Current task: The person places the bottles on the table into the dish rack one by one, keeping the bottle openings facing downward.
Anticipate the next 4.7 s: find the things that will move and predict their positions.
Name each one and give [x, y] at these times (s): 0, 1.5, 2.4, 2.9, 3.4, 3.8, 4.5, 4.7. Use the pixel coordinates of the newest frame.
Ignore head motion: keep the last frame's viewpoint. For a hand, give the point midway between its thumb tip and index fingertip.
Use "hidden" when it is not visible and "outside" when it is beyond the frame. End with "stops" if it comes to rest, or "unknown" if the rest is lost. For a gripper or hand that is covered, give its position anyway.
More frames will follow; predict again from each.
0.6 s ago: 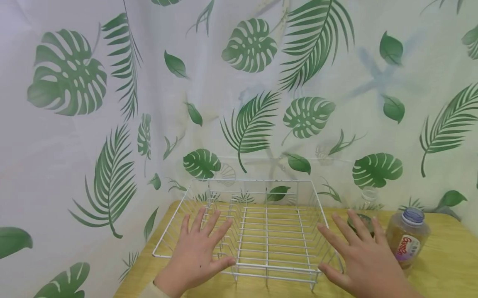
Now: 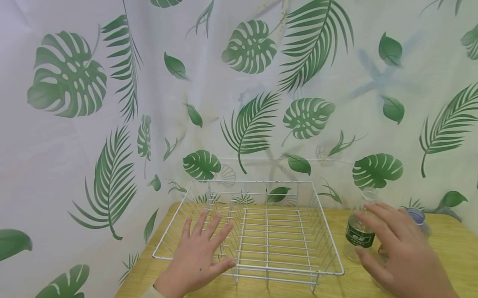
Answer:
clear bottle with purple and red label: [412, 233] [397, 250] [398, 247] [399, 235] [348, 206] [305, 218] [288, 239] [285, 246]
right hand: [354, 224] [390, 240] [376, 248] [382, 236] [355, 217] [324, 219] [304, 236] [302, 243]

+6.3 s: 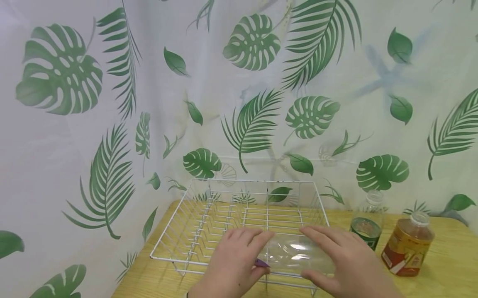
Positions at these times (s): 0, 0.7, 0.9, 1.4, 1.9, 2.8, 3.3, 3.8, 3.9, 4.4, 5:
clear bottle with purple and red label: [280, 253] [287, 228] [285, 228] [307, 254] [314, 263] [318, 263] [320, 259] [322, 256] [323, 256] [324, 258] [330, 263]
left hand: [277, 243] [276, 235] [281, 238] [301, 260] [308, 268] [283, 243] [222, 212] [193, 207] [190, 208] [184, 214] [183, 215]
right hand: [301, 242] [328, 220] [328, 218] [323, 222] [318, 230] [323, 226] [326, 222] [329, 217] [329, 217] [329, 219] [339, 222]

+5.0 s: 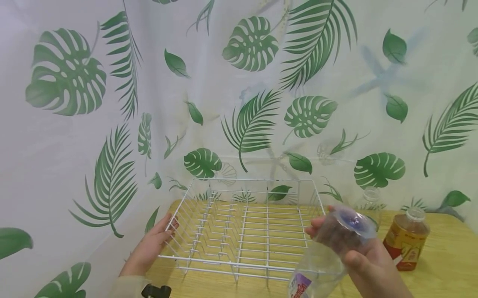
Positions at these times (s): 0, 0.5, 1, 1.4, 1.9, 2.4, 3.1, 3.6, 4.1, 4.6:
clear bottle with purple and red label: [328, 256] [324, 221] [287, 176] [252, 156] [230, 152] [229, 167] [226, 176] [222, 183] stops
right hand: [336, 217] [328, 184] [289, 149] [259, 132] [241, 133] [240, 150] [234, 157] [231, 165] [233, 167] [240, 161]

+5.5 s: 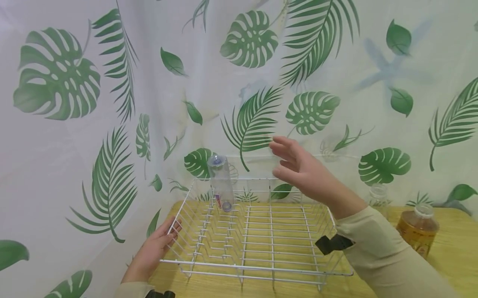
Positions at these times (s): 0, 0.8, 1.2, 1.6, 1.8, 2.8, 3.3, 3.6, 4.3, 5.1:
clear bottle with green label: [373, 215] [373, 215] [373, 215] [373, 215] [373, 215] [372, 220] [372, 222] [369, 218] [361, 207] [320, 234]
right hand: [277, 154] [373, 187] [386, 194] [381, 201] [377, 204] unknown

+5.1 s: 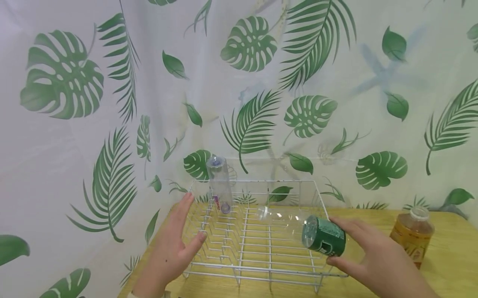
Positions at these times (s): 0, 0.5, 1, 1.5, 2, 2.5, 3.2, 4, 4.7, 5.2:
clear bottle with green label: [315, 233] [293, 243] [287, 254] [287, 258] [281, 252] [282, 244] [307, 260] [310, 267] [315, 260] [316, 259]
left hand: [210, 207] [273, 234] [286, 247] [283, 249] [279, 245] [279, 237] [300, 251] [304, 258] [253, 221] [193, 211]
right hand: [325, 230] [303, 238] [295, 247] [294, 250] [303, 241] [326, 215] [322, 215] [315, 228] [320, 222] [321, 221]

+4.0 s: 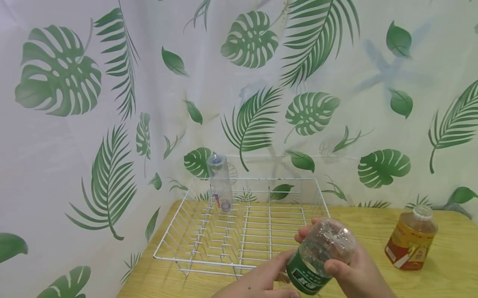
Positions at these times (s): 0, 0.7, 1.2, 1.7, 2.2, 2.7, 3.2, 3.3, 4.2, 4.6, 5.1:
clear bottle with green label: [311, 267] [317, 260] [318, 259] [319, 259] [319, 264] [300, 240] [262, 194] [254, 186] [228, 193] [222, 194] [223, 193]
left hand: [305, 257] [254, 220] [194, 209] [182, 214] [186, 216] stops
right hand: [317, 227] [322, 221] [323, 220] [325, 219] [325, 217] [315, 199] [283, 161] [274, 157] [240, 166] [233, 170] [234, 169]

